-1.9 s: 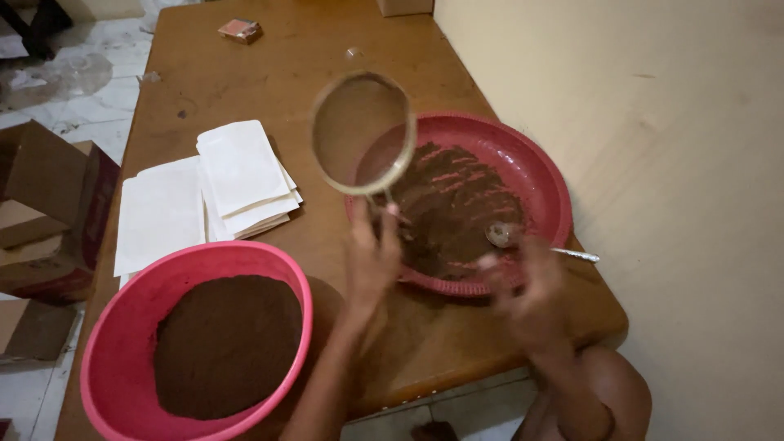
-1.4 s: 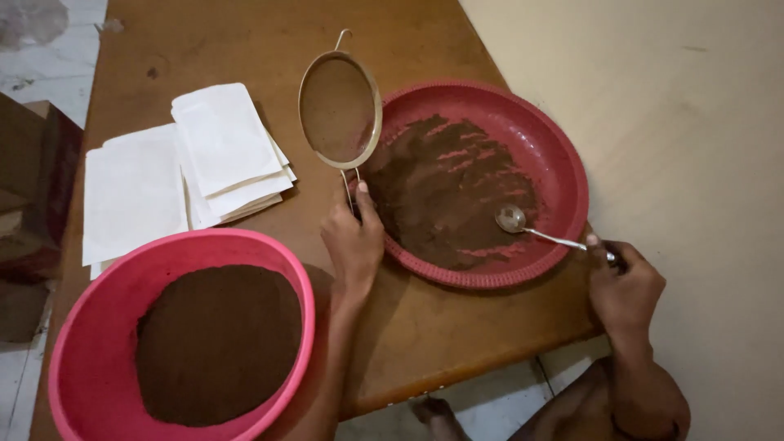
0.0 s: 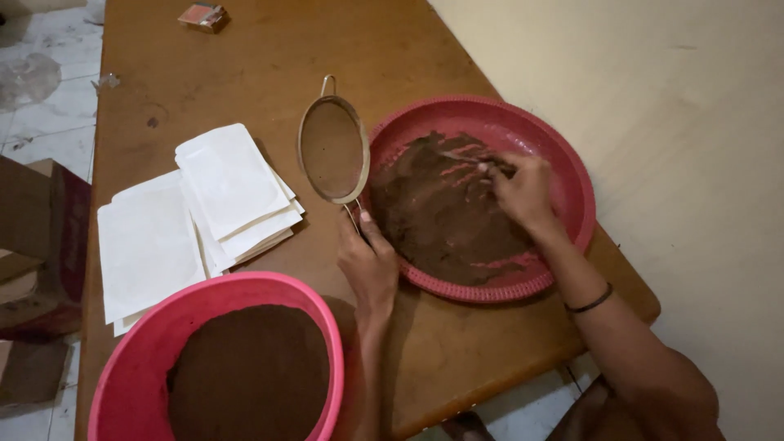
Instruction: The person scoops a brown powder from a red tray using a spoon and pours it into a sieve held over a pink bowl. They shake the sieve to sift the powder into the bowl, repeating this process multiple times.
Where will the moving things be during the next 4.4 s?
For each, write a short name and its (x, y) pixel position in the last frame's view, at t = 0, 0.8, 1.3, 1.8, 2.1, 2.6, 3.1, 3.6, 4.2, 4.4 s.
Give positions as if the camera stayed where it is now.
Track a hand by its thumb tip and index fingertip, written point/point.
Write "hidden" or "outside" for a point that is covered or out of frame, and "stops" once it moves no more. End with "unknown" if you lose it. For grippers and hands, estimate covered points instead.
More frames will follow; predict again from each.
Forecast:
metal mesh sieve: (333, 149) (335, 148) (367, 158) (446, 196) (449, 203) (436, 193) (428, 187) (411, 183) stops
metal spoon: (474, 160) (471, 234) (506, 231) (521, 194) (500, 199) (484, 198) (492, 185) (509, 177) stops
left hand: (365, 215)/(358, 208) (369, 214)/(359, 206) (394, 228)/(388, 210) (433, 264)/(437, 251) (434, 264)/(438, 253) (431, 252)/(433, 243) (429, 246)/(430, 237) (417, 242)/(424, 231) (414, 242)/(420, 230) (414, 240)/(418, 228)
right hand: (483, 172)/(480, 161) (509, 234)/(499, 227) (547, 207)/(541, 202) (578, 181)/(577, 170) (532, 201)/(530, 181) (530, 224)/(515, 214) (539, 219)/(518, 208) (554, 221)/(543, 203) (547, 224)/(535, 208) (551, 221)/(537, 202)

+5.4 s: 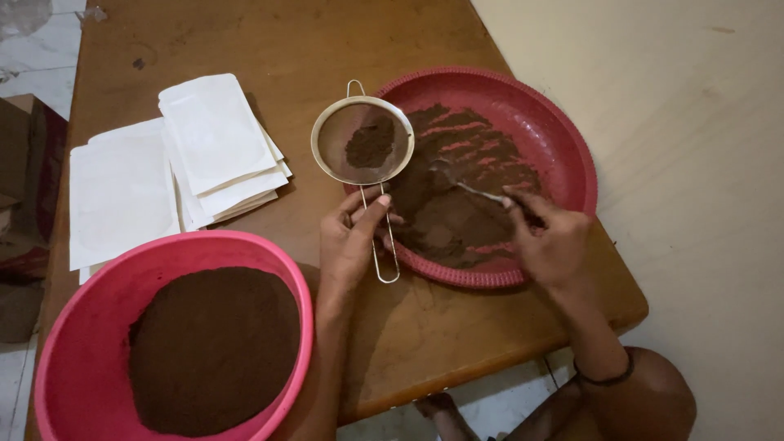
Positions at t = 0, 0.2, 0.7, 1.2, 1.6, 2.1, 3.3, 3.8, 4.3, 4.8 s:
metal mesh sieve: (363, 141) (364, 142) (411, 158) (422, 158) (415, 156) (437, 153) (284, 262) (138, 319) (114, 351) (124, 265)
metal spoon: (475, 191) (471, 196) (492, 168) (439, 192) (526, 145) (531, 201) (514, 216) stops
left hand: (382, 199)/(382, 190) (384, 200)/(383, 190) (410, 220)/(413, 210) (419, 222)/(422, 209) (417, 221)/(419, 209) (444, 227)/(443, 212) (76, 397)/(71, 365) outside (4, 301)/(44, 339) (6, 284)/(36, 322)
right hand: (505, 205)/(505, 193) (503, 200)/(505, 191) (550, 183)/(551, 166) (482, 237)/(460, 226) (569, 187)/(567, 171) (584, 218)/(581, 206) outside/(373, 438) (308, 424)/(288, 423) (306, 382)/(292, 399) (274, 179)/(272, 221)

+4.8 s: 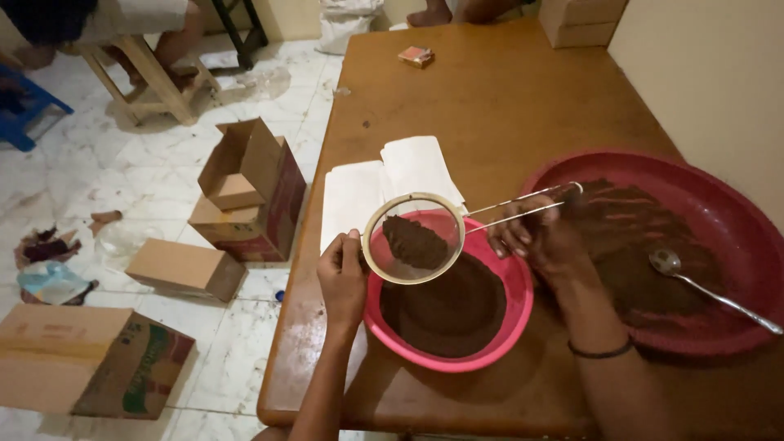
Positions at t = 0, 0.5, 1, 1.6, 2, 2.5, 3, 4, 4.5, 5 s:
metal mesh sieve: (414, 239) (425, 242) (427, 242) (430, 235) (431, 238) (433, 234) (435, 232) (437, 235) stops
left hand: (353, 233)/(362, 262) (363, 232)/(369, 265) (366, 231)/(374, 263) (366, 236)/(377, 269) stops
right hand: (538, 198)/(529, 229) (512, 204)/(503, 215) (514, 203)/(502, 220) (518, 200)/(505, 216) (519, 199)/(511, 216) (521, 198)/(511, 212) stops

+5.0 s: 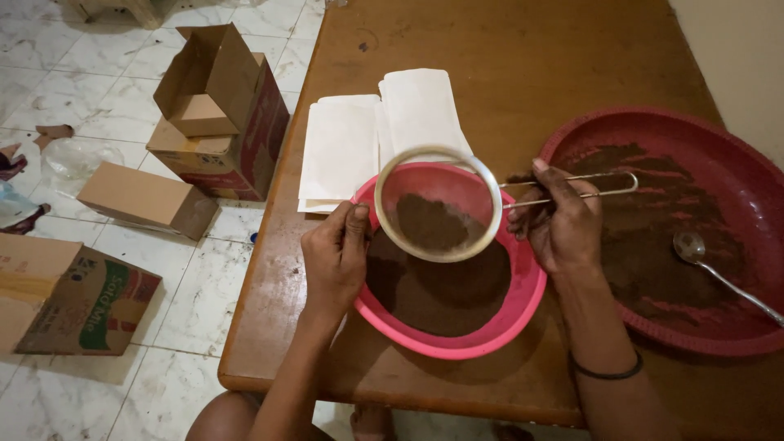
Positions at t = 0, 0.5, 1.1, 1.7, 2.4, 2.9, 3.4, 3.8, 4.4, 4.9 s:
left hand: (362, 203)/(371, 240) (362, 204)/(369, 239) (360, 206)/(377, 235) (361, 210)/(380, 243) (392, 210)/(366, 148) (375, 210)/(372, 158) (366, 202)/(362, 152) stops
right hand: (549, 167)/(527, 177) (543, 167)/(524, 179) (548, 166)/(528, 177) (546, 165)/(530, 179) (553, 164)/(524, 176) (554, 163)/(528, 177) (554, 163)/(533, 178) (556, 161)/(529, 176) (573, 155)/(528, 179) (571, 155)/(527, 174)

